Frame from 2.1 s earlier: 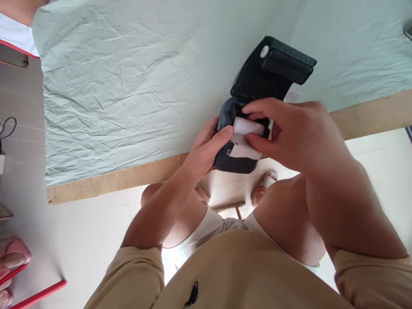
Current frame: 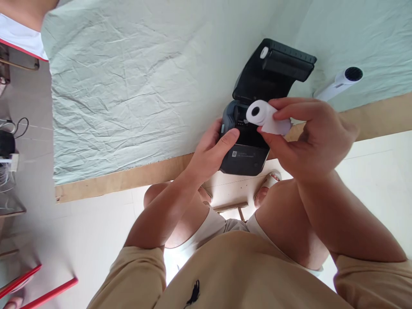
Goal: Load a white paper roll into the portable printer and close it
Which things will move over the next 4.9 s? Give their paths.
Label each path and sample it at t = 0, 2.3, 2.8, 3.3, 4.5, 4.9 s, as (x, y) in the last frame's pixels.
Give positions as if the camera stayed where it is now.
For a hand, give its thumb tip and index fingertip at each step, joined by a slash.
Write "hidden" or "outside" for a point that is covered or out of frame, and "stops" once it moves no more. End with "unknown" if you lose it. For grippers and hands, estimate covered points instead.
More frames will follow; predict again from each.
black portable printer: (245, 140) (241, 133) (243, 135) (242, 132) (242, 134) (245, 134)
white paper roll with wide black core: (337, 85) (337, 85) (337, 85) hidden (326, 89) (277, 117)
white paper roll with narrow core: (267, 118) (240, 152) (244, 128) (347, 83) (282, 98) (282, 98)
left hand: (240, 121)/(241, 124) (204, 102)/(225, 128) (237, 117)/(239, 126) (233, 112)/(238, 122) (230, 115)/(237, 123) (241, 117)/(238, 121)

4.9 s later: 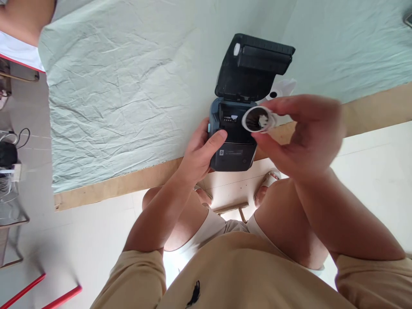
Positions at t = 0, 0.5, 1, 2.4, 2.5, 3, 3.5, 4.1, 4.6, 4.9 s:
white paper roll with wide black core: (261, 119) (232, 134) (236, 138) (235, 136) (235, 133) (239, 135) (348, 84) (323, 91) stops
white paper roll with narrow core: (275, 94) (275, 94) (275, 94) (275, 94) (275, 94) (275, 94) (275, 94) (275, 94) (269, 110) (270, 111)
left hand: (227, 120)/(227, 123) (226, 126)/(228, 124) (238, 156)/(223, 112) (212, 109)/(227, 122) (222, 116)/(230, 124) (216, 124)/(231, 128) (209, 116)/(225, 127) (207, 114)/(226, 124) (211, 118)/(229, 124) (213, 121)/(228, 125)
right hand: (257, 129)/(267, 108) (235, 145)/(235, 150) (278, 128)/(294, 90) (268, 126)/(290, 137) (276, 117)/(292, 133) (240, 141)/(233, 132) (312, 87)/(324, 86) (260, 114)/(272, 81) (264, 123)/(262, 97) (264, 124)/(263, 92)

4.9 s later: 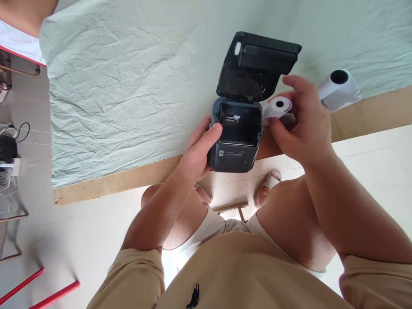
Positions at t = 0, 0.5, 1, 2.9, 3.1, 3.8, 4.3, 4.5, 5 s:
white paper roll with narrow core: (276, 108) (274, 110) (252, 119) (234, 151) (237, 147) (241, 130) (292, 104) (319, 90) (271, 96)
left hand: (217, 117)/(232, 122) (218, 117)/(233, 122) (231, 125)/(230, 122) (197, 107)/(219, 128) (195, 104)/(221, 125) (227, 114)/(234, 127) (231, 120)/(235, 131) (227, 115)/(233, 127) (222, 114)/(231, 123)
right hand: (268, 123)/(268, 89) (264, 123)/(262, 93) (251, 125)/(248, 123) (238, 145)/(248, 102) (243, 141)/(261, 109) (248, 119)/(247, 120) unknown

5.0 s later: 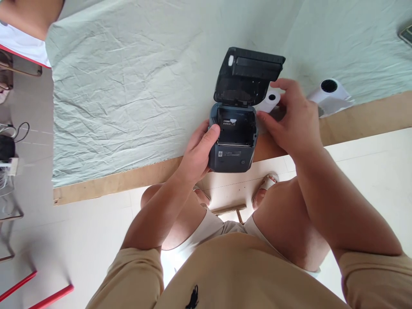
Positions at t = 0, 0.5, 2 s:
white paper roll with wide black core: (323, 94) (322, 93) (294, 104)
right hand: (257, 116)/(269, 87) (286, 105)/(319, 78) (281, 115)/(296, 83)

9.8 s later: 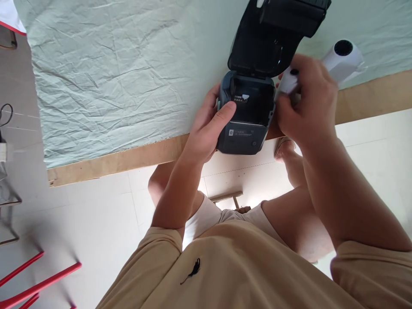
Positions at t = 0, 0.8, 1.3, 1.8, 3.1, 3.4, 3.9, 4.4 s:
black portable printer: (247, 112) (245, 114) (245, 114) (248, 112) (242, 107) (242, 109) (243, 118) (240, 107)
white paper roll with narrow core: (288, 82) (249, 103) (249, 114) (248, 136) (241, 128) (247, 103) (250, 114) (307, 77)
left hand: (233, 87)/(237, 84) (224, 97)/(242, 82) (237, 133)/(225, 74) (232, 126)/(228, 85) (209, 73)/(222, 110) (228, 76)/(239, 102) (236, 86)/(241, 113) (216, 67)/(236, 94)
right hand: (267, 97)/(272, 63) (252, 108)/(247, 101) (286, 124)/(322, 15) unknown

